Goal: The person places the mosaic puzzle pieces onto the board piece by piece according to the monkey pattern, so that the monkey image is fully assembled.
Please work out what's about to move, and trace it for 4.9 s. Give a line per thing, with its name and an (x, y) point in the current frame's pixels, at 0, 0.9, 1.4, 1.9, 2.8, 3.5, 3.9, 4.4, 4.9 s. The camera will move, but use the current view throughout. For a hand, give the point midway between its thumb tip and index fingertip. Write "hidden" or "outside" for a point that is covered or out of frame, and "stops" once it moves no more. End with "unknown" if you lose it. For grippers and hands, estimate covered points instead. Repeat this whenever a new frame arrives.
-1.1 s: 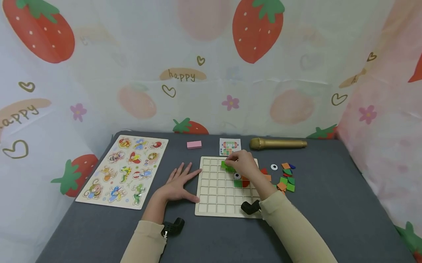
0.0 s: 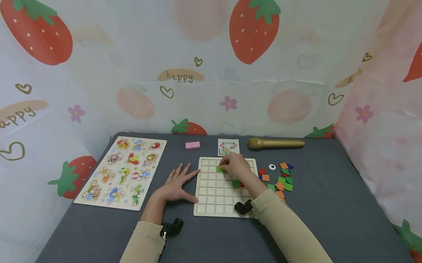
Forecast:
red quarter-circle tile: (262, 172) hidden hidden (262, 171) (254, 161) (225, 165) (213, 166) stops
right hand: (216, 165) (242, 164) (255, 165) (255, 167) (249, 160) (222, 161) (212, 161) (209, 164) (214, 163)

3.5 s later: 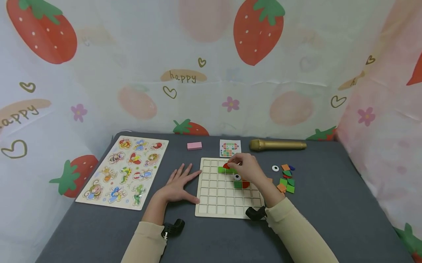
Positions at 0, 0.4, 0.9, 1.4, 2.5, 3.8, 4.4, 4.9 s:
red quarter-circle tile: (227, 166) (215, 167) stops
orange square tile: (270, 180) (270, 180) (270, 180) (270, 180) (269, 180) (238, 174) (216, 175) (213, 176)
right hand: (224, 162) (214, 162) (211, 165) (216, 164) (259, 174) (232, 172) (215, 170) (210, 172)

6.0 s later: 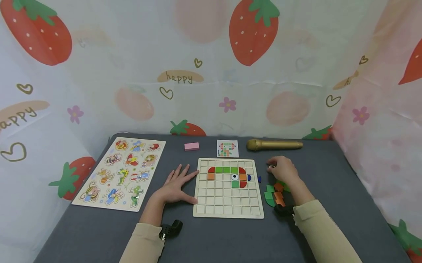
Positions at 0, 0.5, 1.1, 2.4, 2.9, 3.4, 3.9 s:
blue semicircle tile: (260, 180) (260, 180) (260, 180) (248, 173) (225, 175) (206, 175) (204, 176)
right hand: (261, 163) (264, 164) (261, 167) (243, 169) (221, 169) (203, 169) (201, 171)

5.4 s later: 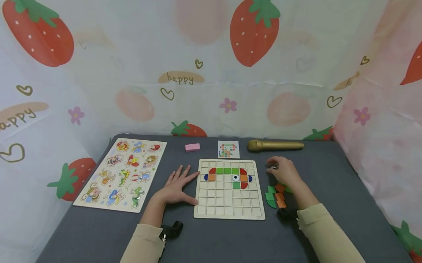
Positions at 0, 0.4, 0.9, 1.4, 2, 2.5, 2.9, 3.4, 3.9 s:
round white eye tile: hidden (273, 169) (263, 169) (244, 171) (222, 175) stops
right hand: (260, 164) (264, 166) (257, 167) (239, 167) (218, 170) (216, 173) (218, 174) (223, 178) (245, 179)

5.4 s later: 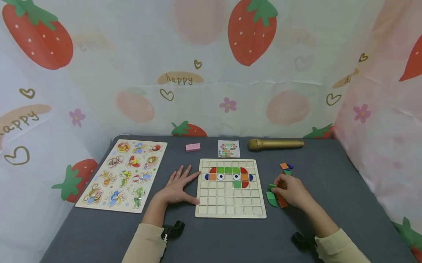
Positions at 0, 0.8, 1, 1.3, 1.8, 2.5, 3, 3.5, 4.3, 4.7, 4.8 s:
light green square tile: (289, 187) (289, 187) (289, 187) (289, 187) (289, 187) (290, 187) (289, 181) (264, 177) (224, 183) stops
right hand: (266, 184) (263, 180) (264, 181) (268, 184) (281, 177) (280, 184) (279, 181) (256, 176) (221, 179) (217, 179) (217, 179)

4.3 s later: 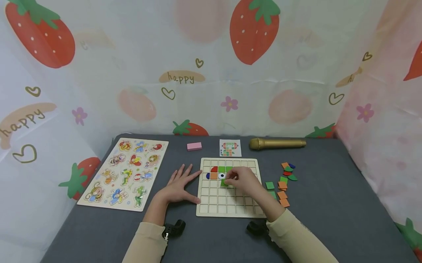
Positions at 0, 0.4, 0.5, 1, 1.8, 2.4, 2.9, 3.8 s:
red quarter-circle tile: (286, 173) (286, 173) (286, 173) (286, 173) (286, 173) (286, 173) (283, 173) (265, 168)
right hand: (222, 178) (218, 178) (218, 178) (232, 174) (272, 169) (278, 170) (274, 171) (258, 166)

